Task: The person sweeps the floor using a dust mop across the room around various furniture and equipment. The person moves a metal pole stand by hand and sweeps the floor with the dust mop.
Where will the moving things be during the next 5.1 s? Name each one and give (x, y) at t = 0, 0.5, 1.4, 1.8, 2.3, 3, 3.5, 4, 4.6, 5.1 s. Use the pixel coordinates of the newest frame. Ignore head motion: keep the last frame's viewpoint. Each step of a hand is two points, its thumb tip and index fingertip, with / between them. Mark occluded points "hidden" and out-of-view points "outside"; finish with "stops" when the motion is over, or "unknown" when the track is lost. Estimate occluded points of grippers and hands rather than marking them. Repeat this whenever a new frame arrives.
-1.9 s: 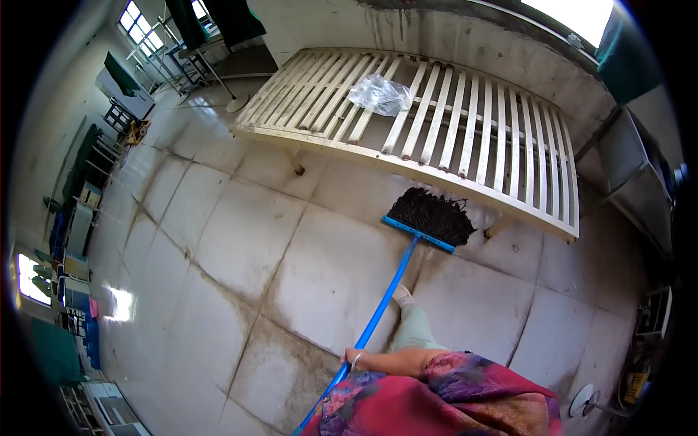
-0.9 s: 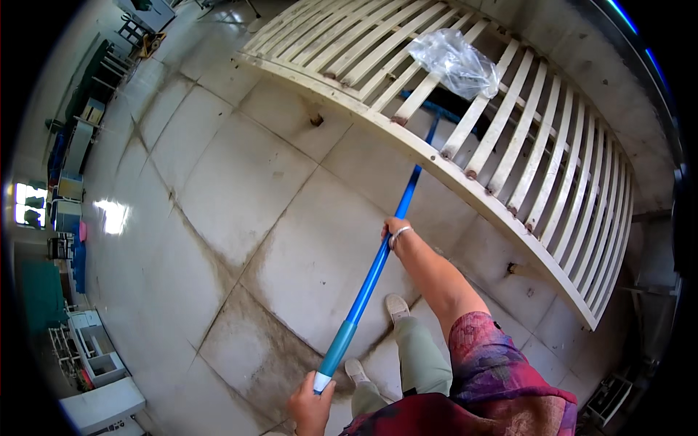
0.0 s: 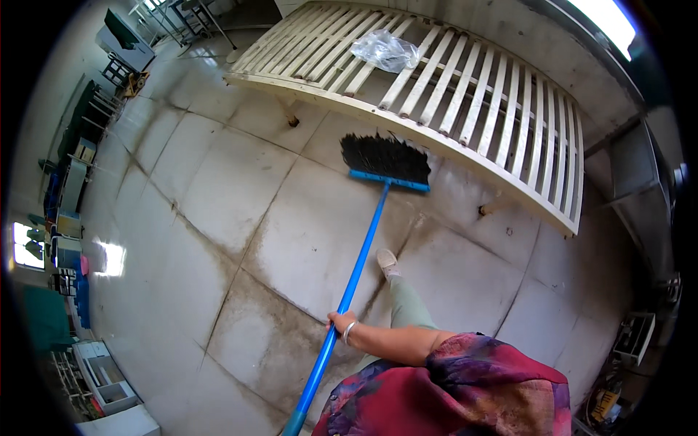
blue-handled dust mop: (362, 257) (396, 295) (570, 311) (570, 329) (523, 328) (553, 248) (564, 267) (582, 336) (576, 352) (578, 316)
left hand: outside outside (501, 410)/(510, 400) outside outside (525, 384)/(518, 385) (519, 399)/(510, 397) (543, 380)/(536, 372) outside outside
right hand: (328, 316)/(330, 319) (350, 310)/(349, 313) (524, 308)/(523, 311) (530, 314)/(531, 318) (477, 352)/(477, 354) (529, 270)/(530, 270) (537, 295)/(537, 295) (543, 337)/(541, 339) (526, 354)/(526, 353) (543, 341)/(540, 341)

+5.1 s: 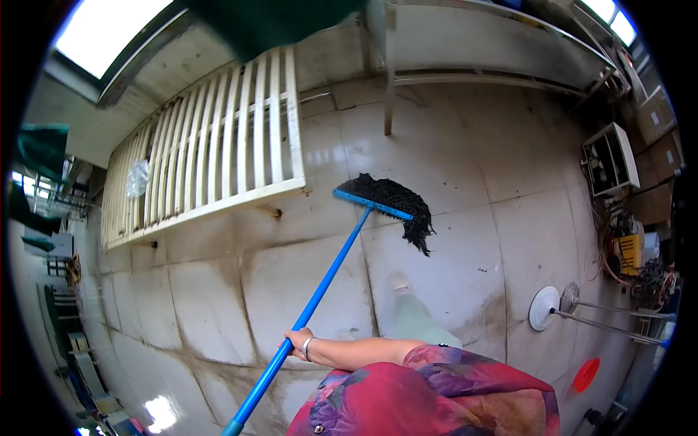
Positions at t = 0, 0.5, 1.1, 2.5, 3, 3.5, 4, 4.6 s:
blue-handled dust mop: (324, 286) (456, 203) (474, 233) (321, 206) (331, 156) (339, 185) (341, 264) (411, 226)
left hand: outside (288, 275)/(288, 273) (333, 303)/(318, 300) (365, 355)/(358, 358) (371, 274)/(354, 271) (371, 345)/(355, 341) outside outside
right hand: (286, 334)/(288, 334) (421, 220)/(419, 224) (447, 244)/(446, 244) (334, 236)/(337, 232) (345, 177)/(347, 175) (353, 220)/(354, 219) (343, 308)/(349, 306) (368, 286)/(373, 285)

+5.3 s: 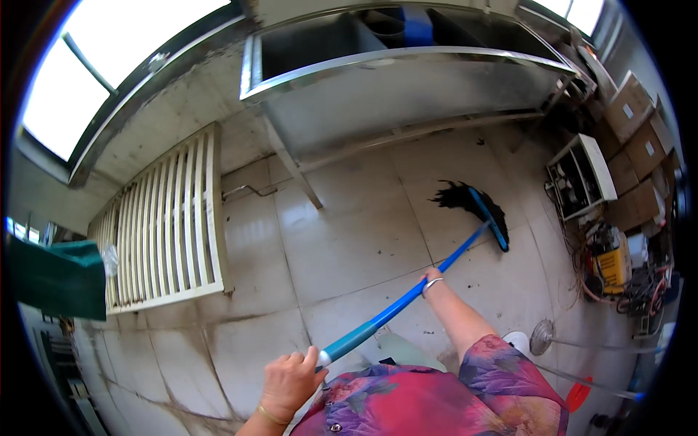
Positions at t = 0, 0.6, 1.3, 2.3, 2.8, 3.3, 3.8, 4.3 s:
blue-handled dust mop: (449, 261) (335, 301) (373, 218) (342, 240) (347, 228) (346, 194) (370, 151) (415, 147)
left hand: (319, 371)/(305, 363) outside (267, 397)/(260, 398) outside outside (296, 390)/(301, 403) (286, 272)/(285, 284) (322, 199)/(321, 208)
right hand: (421, 271)/(423, 273) (320, 321)/(323, 321) (362, 255)/(361, 257) (327, 308)/(333, 309) (332, 290)/(334, 290) (336, 243)/(338, 243) (352, 193)/(355, 195) (400, 169)/(403, 171)

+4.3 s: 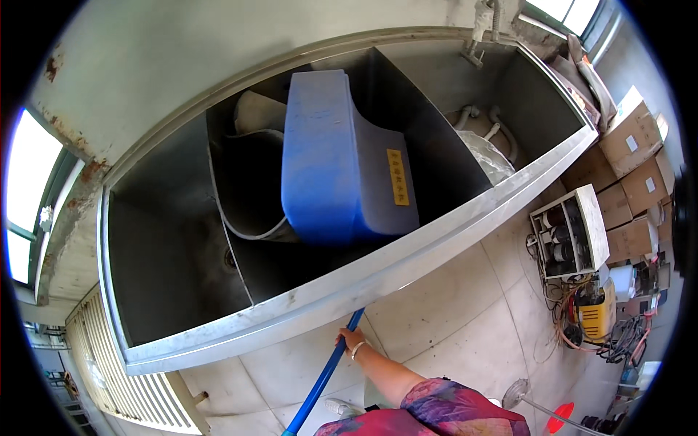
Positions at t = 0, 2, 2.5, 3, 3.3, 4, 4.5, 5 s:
blue-handled dust mop: (354, 320) (333, 407) (478, 373) (469, 401) (365, 428) (314, 379) (418, 302) (504, 306)
right hand: (340, 331)/(344, 329) (287, 425)/(288, 425) (437, 361)/(436, 363) (447, 378)/(447, 381) (347, 406)/(346, 410) (302, 408)/(308, 403) (383, 322)/(385, 323) (462, 309)/(461, 312)

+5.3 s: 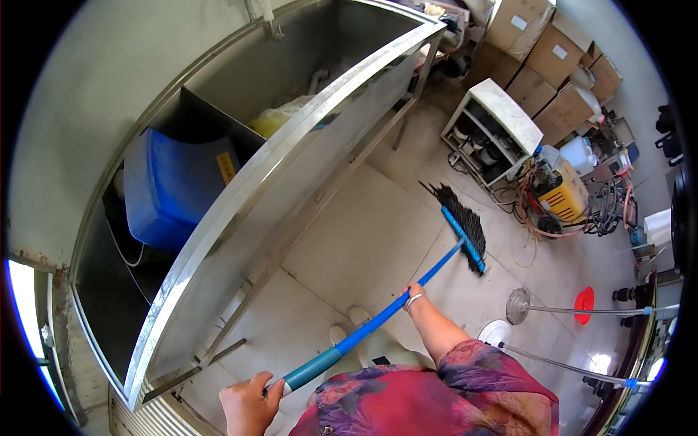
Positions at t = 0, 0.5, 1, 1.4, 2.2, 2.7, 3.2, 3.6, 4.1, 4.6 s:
blue-handled dust mop: (430, 274) (411, 285) (482, 222) (528, 215) (539, 180) (560, 207) (574, 203) (587, 205) (574, 214) (592, 237)
left hand: (281, 385)/(273, 383) (231, 422)/(226, 425) (312, 233)/(309, 239) (464, 122)/(464, 121) (502, 46)/(497, 45) (549, 93)/(548, 92) (561, 84)/(560, 81) (553, 95)/(552, 94) (575, 107)/(571, 104) (607, 148)/(604, 147)
right hand: (406, 283)/(407, 286) (367, 306)/(366, 307) (427, 237)/(427, 239) (480, 223)/(478, 224) (492, 178)/(492, 177) (525, 196)/(527, 196) (543, 191)/(544, 191) (557, 202)/(558, 201) (546, 197)/(546, 195) (569, 219)/(570, 219)

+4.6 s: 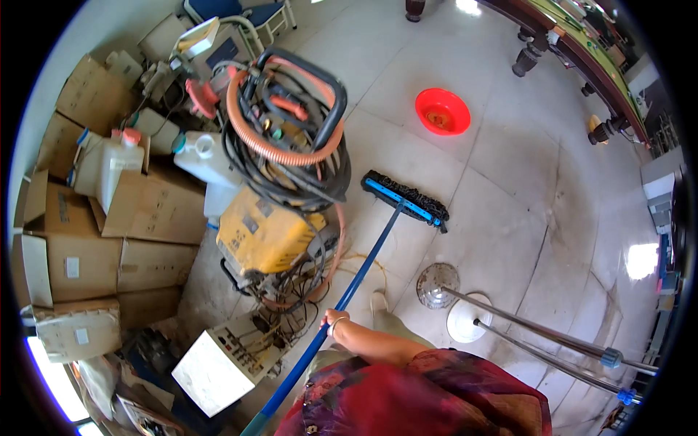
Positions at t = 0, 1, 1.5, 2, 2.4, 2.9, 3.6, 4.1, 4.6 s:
blue-handled dust mop: (359, 277) (374, 213) (436, 187) (481, 159) (508, 127) (537, 102) (525, 76) (491, 79) (526, 54)
left hand: outside (89, 272)/(90, 276) (172, 204)/(168, 214) (323, 134)/(302, 157) (402, 62)/(395, 68) (483, 33)/(480, 32) outside outside outside
right hand: (326, 312)/(326, 314) (308, 245)/(307, 248) (372, 214)/(370, 215) (428, 183)/(426, 183) (468, 148)/(466, 150) (505, 131)/(505, 133) (492, 103)/(491, 101) (455, 95)/(453, 96) (499, 61)/(498, 62)

